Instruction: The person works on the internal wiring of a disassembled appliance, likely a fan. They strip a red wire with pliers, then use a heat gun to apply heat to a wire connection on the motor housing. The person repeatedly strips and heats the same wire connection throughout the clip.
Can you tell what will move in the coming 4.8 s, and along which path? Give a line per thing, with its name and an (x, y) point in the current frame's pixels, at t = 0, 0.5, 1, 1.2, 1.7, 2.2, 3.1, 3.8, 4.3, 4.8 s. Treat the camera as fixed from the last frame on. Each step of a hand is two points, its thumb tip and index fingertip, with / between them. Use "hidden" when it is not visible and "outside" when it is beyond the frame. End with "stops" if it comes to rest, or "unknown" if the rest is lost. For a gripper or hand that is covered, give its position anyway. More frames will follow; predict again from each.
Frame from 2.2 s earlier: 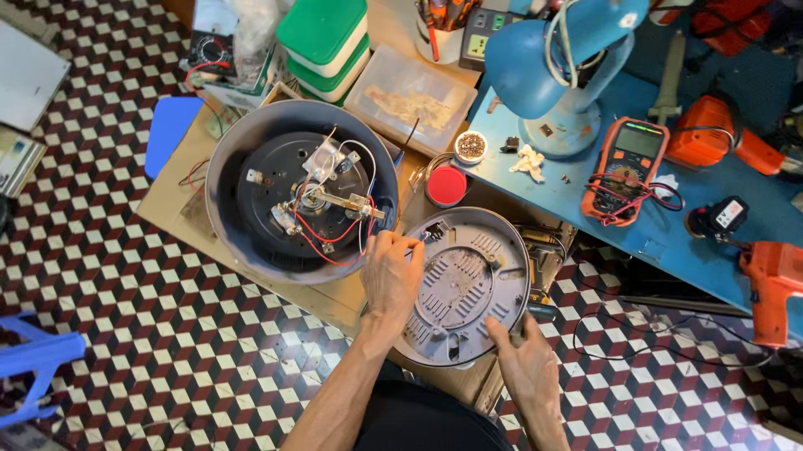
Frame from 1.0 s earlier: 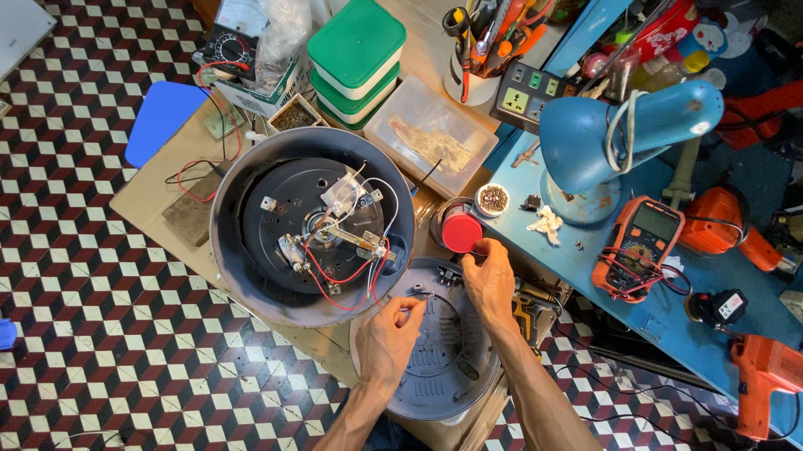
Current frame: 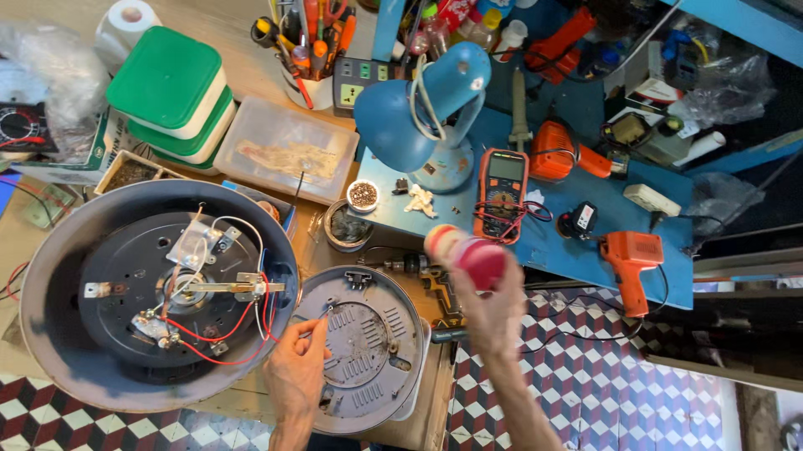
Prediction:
round gray vented base cover: (354, 347) (354, 347) (354, 347) (348, 337) (377, 361) (406, 367) (397, 318) (405, 356) (361, 328) (350, 356)
can with pink-red cap: (467, 256) (590, 242) (578, 242) stops
red wire lead: (267, 321) (262, 312) (257, 313) (259, 314) (288, 255) (302, 262) (286, 290) (268, 258) (266, 277) (268, 285)
small round metal tin: (348, 227) (348, 227) (348, 227) (348, 227) (350, 224) (349, 229) (304, 252) stops
left hand: (324, 326)/(319, 328) (314, 315)/(312, 317) (310, 316)/(304, 313) (329, 322)/(316, 310) (363, 244)/(317, 191) (365, 240)/(321, 185) (287, 368)/(284, 365) (297, 295)/(295, 290) (318, 293)/(314, 289) (313, 301)/(309, 292)
right hand: (457, 271)/(501, 249) (583, 234)/(624, 233) (409, 351)/(426, 343) (397, 365)/(396, 362) (435, 390)/(430, 396) (464, 414)/(458, 419) (464, 342)/(462, 352) (470, 375)/(465, 384) (428, 358)/(423, 367) (411, 341)/(409, 328)

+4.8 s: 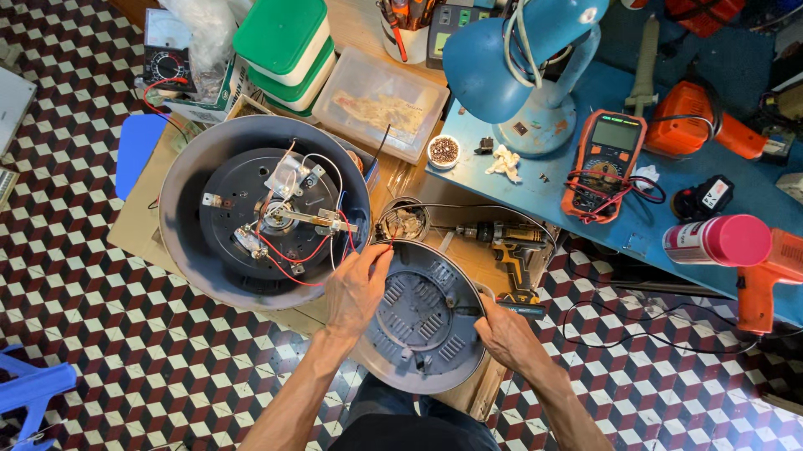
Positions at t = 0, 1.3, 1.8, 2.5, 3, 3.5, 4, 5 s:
round gray vented base cover: (417, 316) (420, 271) (421, 270) (406, 274) stops
left hand: (388, 257)/(386, 248) (391, 243)/(387, 246) (391, 234)/(386, 241) (379, 240)/(376, 247) (384, 238)/(381, 245) (382, 241)/(381, 250) (384, 244)/(382, 255) (384, 249)/(385, 253)
right hand: (480, 315)/(480, 303) (485, 261)/(479, 265) (481, 250)/(485, 243) (428, 243)/(424, 236) (402, 237)/(398, 243) (380, 233)/(374, 242) (384, 236)/(380, 244) (383, 232)/(382, 240)

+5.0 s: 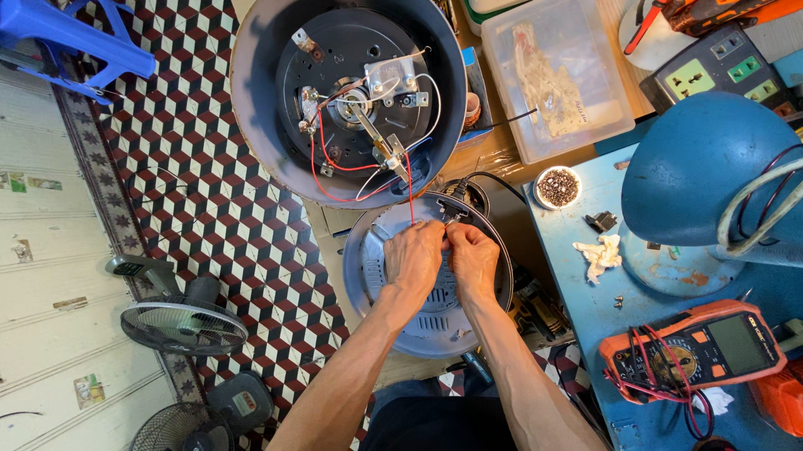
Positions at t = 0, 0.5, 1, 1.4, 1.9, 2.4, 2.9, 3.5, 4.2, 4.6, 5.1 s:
red wire lead: (410, 194) (414, 192) (414, 200) (416, 200) (409, 201) (412, 203) (413, 199) (389, 206) (419, 206) (428, 199) (427, 201)
left hand: (437, 236)/(436, 239) (440, 241)/(439, 239) (429, 242)/(421, 237) (442, 226)/(444, 227) (444, 229)/(447, 225) (447, 232)/(442, 234) (448, 231)/(443, 228) (440, 236)/(442, 240) (490, 200)/(489, 210) (507, 199)/(501, 212) (507, 196)/(503, 206)
right hand: (451, 221)/(443, 226) (452, 222)/(445, 226) (449, 220)/(444, 227) (450, 219)/(446, 228) (457, 224)/(448, 222) (461, 229)/(452, 229) (464, 230)/(456, 228) (466, 234)/(458, 227) (521, 207)/(509, 200) (542, 208)/(530, 208) (542, 209)/(529, 207)

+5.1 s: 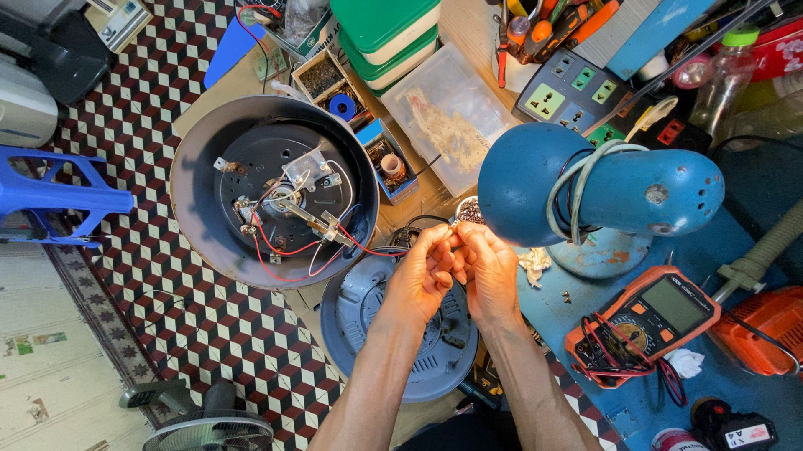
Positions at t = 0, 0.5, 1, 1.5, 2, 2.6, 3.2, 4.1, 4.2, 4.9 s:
red wire lead: (371, 252) (374, 250) (374, 251) (374, 252) (377, 252) (377, 257) (354, 255) (361, 247) (353, 246) (375, 249)
left hand: (439, 226)/(441, 235) (439, 232)/(442, 241) (440, 234)/(448, 239) (441, 237)/(449, 240) (434, 239)/(437, 237) (430, 244)/(432, 243) (417, 283)/(413, 270) (400, 269)/(398, 269) (387, 277)/(378, 272) (407, 271)/(412, 272)
right hand: (469, 229)/(458, 230) (464, 232)/(456, 230) (463, 233)/(456, 232) (463, 235)/(457, 232) (462, 237)/(447, 234) (455, 236)/(441, 238) (439, 257)/(438, 263) (414, 256)/(410, 261) (413, 257)/(410, 265) (410, 261)/(413, 273)

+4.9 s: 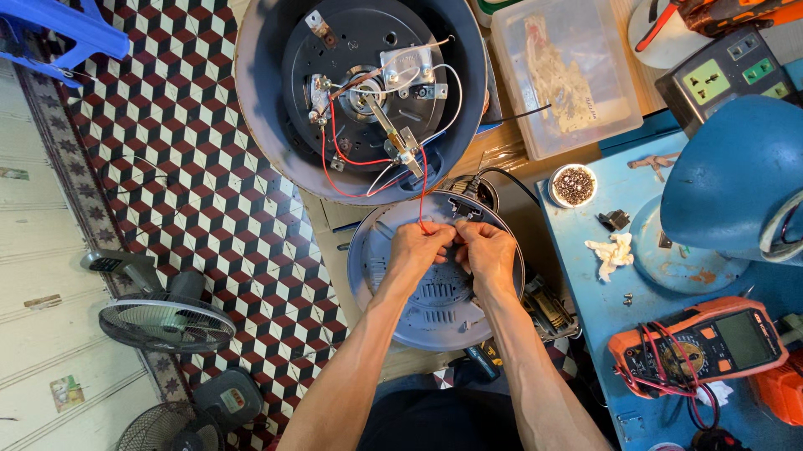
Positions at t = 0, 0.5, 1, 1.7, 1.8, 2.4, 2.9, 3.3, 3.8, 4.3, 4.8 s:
right hand: (460, 220)/(458, 233) (482, 232)/(470, 232) (514, 234)/(515, 224) (505, 230)/(509, 226) (503, 228)/(508, 225) (504, 224)/(508, 221) (505, 224)/(509, 221) (503, 224)/(508, 221) (505, 228)/(510, 223) (509, 231)/(515, 226) (478, 238)/(475, 237)

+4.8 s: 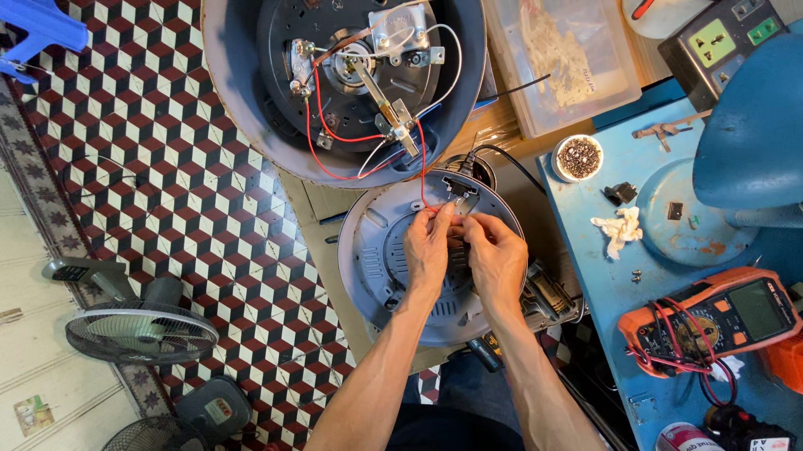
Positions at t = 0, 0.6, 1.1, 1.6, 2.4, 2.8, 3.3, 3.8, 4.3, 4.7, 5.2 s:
orange soldering gun: hidden hidden outside outside outside outside outside outside outside outside (684, 343)
red wire lead: (423, 170) (423, 172) (419, 178) (421, 172) (415, 174) (413, 176) (408, 176) (405, 179) (410, 181) (420, 171) (438, 167)
right hand: (472, 220)/(468, 220) (460, 201)/(456, 205) (479, 223)/(485, 211) outside outside outside outside outside outside outside (601, 311)/(597, 327)

